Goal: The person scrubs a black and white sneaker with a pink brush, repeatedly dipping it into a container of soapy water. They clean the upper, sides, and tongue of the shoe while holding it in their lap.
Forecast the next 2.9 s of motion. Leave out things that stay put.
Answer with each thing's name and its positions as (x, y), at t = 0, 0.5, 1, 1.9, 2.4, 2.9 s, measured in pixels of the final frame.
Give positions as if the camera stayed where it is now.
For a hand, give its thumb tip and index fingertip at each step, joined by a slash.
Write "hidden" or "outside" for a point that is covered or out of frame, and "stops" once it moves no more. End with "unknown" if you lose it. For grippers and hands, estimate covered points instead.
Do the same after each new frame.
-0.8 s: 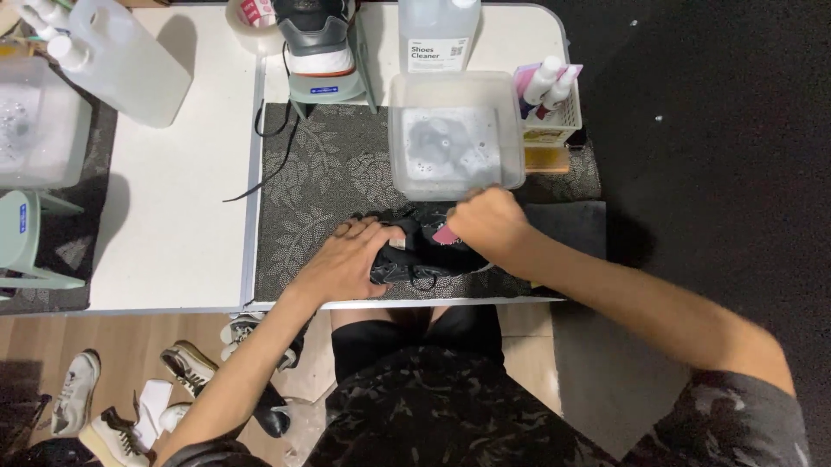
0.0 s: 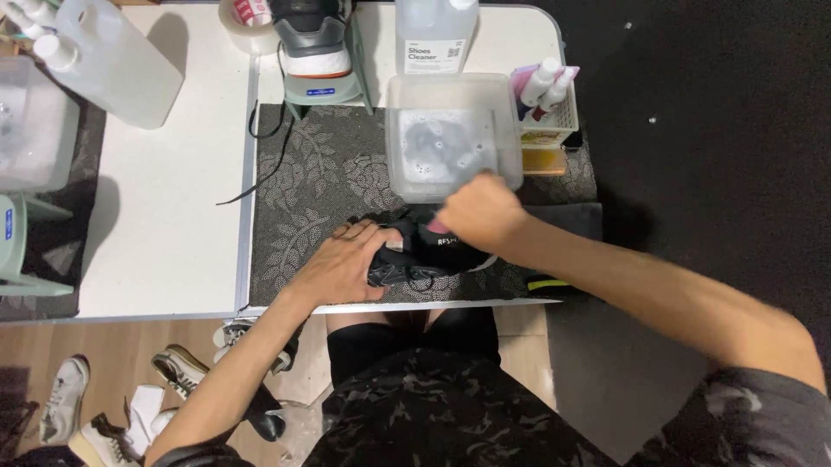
black and white sneaker: (409, 250) (411, 253) (412, 252) (412, 253) (385, 286) (314, 241)
pink brush: (439, 224) (453, 227) (455, 230) (483, 207) (500, 192) (442, 139)
left hand: (386, 295)/(397, 238) (383, 294)/(397, 239) (384, 292)/(397, 240) (391, 293)/(399, 239) (346, 332)/(355, 287) (305, 297)/(287, 277)
right hand: (462, 209)/(468, 221) (454, 212)/(467, 215) (453, 213)/(464, 218) (454, 211)/(453, 228) (507, 209)/(511, 216) (450, 144)/(462, 151)

